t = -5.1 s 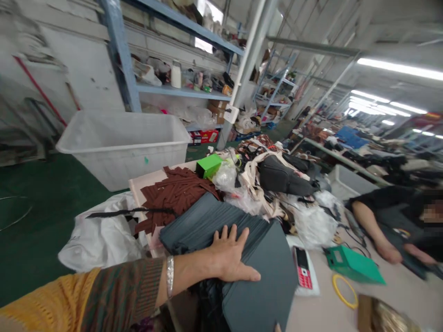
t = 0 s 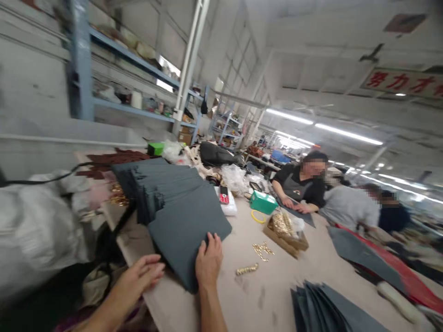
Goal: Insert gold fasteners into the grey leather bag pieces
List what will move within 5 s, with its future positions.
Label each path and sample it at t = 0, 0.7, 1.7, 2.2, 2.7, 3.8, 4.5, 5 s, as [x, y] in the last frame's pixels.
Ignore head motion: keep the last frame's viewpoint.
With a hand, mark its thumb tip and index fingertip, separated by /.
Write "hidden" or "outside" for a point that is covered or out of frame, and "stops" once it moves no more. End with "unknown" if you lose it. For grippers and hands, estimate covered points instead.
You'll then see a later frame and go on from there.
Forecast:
fanned stack of grey leather pieces: [163, 194] [170, 203] stops
grey leather bag piece: [190, 231] [191, 230] [203, 267] [216, 296] [215, 301] [213, 296] stops
row of gold fasteners: [246, 269] [246, 269] [251, 266] [273, 283] [253, 277] [190, 313] [187, 311] [175, 322]
left hand: [159, 260]/[155, 259] [183, 245]/[187, 245] [182, 280]/[181, 290] [186, 327]/[198, 318] [194, 326]/[206, 290] [187, 321]/[191, 312] [166, 329]/[192, 302] outside/[182, 309]
right hand: [203, 243]/[207, 234] [201, 245]/[203, 236] [251, 281]/[250, 278] [279, 279]/[282, 276] [260, 276]/[263, 267] [192, 314]/[191, 301] [188, 308]/[181, 304] [171, 321]/[177, 316]

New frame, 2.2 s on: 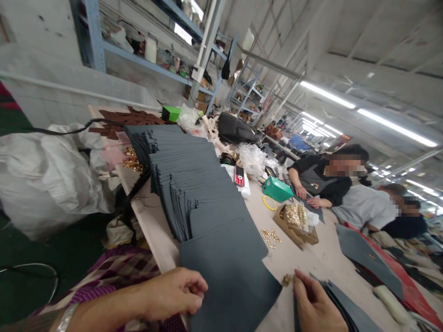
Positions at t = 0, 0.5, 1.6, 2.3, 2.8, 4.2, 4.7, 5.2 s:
grey leather bag piece: [230, 281] [230, 289] [228, 283] [228, 283] [228, 283] [228, 283] [228, 291] [237, 290]
row of gold fasteners: [287, 279] [275, 278] [205, 293] [200, 289] [189, 295] [186, 297] [182, 291] hidden
left hand: [200, 307]/[210, 296] [209, 311]/[221, 275] [202, 303]/[206, 293] [180, 298]/[206, 281] [177, 323]/[196, 285] [180, 312]/[196, 290] [201, 301]/[207, 292] [226, 295]/[222, 291]
right hand: [298, 281]/[299, 276] [288, 284]/[290, 272] [208, 298]/[207, 283] [203, 290]/[197, 284] [186, 298]/[191, 291] [190, 297]/[190, 290] [223, 287]/[223, 286] [225, 288]/[224, 289]

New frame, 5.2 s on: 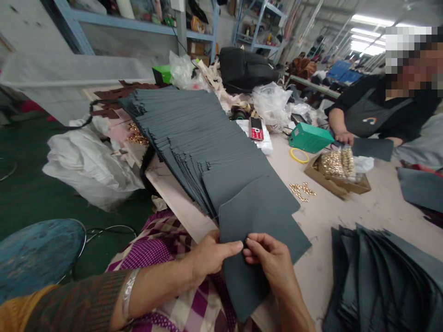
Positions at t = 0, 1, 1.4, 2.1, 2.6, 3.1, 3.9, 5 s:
grey leather bag piece: [260, 242] [253, 230] [251, 228] [258, 230] [262, 226] [254, 229] [264, 229] [399, 278]
row of gold fasteners: hidden hidden hidden [227, 238] [226, 243] [225, 237] [222, 227] [242, 261]
left hand: [247, 246]/[245, 242] [206, 239]/[234, 223] [208, 238]/[235, 227] [226, 237]/[234, 228] [226, 242]/[230, 235] unknown

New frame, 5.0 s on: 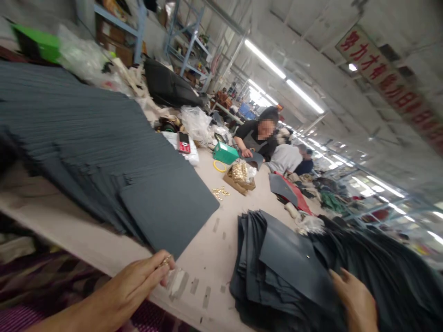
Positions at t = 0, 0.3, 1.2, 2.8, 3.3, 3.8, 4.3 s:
grey leather bag piece: [265, 236] [286, 237] [286, 237] [286, 237] [286, 237] hidden hidden
grey leather bag piece: [170, 205] [170, 205] [170, 229] [187, 239] [187, 239] [182, 238] [176, 236]
row of gold fasteners: [167, 263] [163, 251] [107, 246] hidden hidden hidden hidden
left hand: [169, 263]/[173, 280] [163, 256]/[169, 261] [131, 243]/[141, 230] [136, 255]/[166, 241] [148, 252]/[168, 241] unknown

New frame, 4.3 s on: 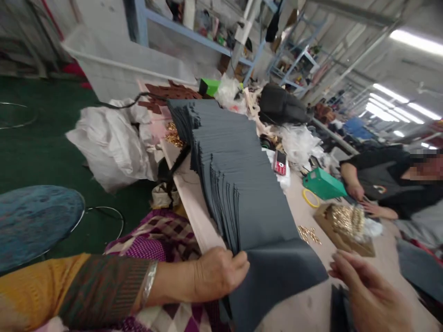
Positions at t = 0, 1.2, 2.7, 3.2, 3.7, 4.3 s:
grey leather bag piece: [273, 277] [266, 258] outside hidden outside outside
row of gold fasteners: hidden hidden [240, 268] [239, 275] [243, 279] [235, 268]
left hand: [240, 275]/[244, 273] [240, 273]/[242, 272] [242, 276]/[247, 276] [251, 286]/[247, 295] [249, 284]/[242, 295] [226, 277]/[234, 277]
right hand: [331, 259]/[331, 257] [250, 256]/[246, 263] unknown

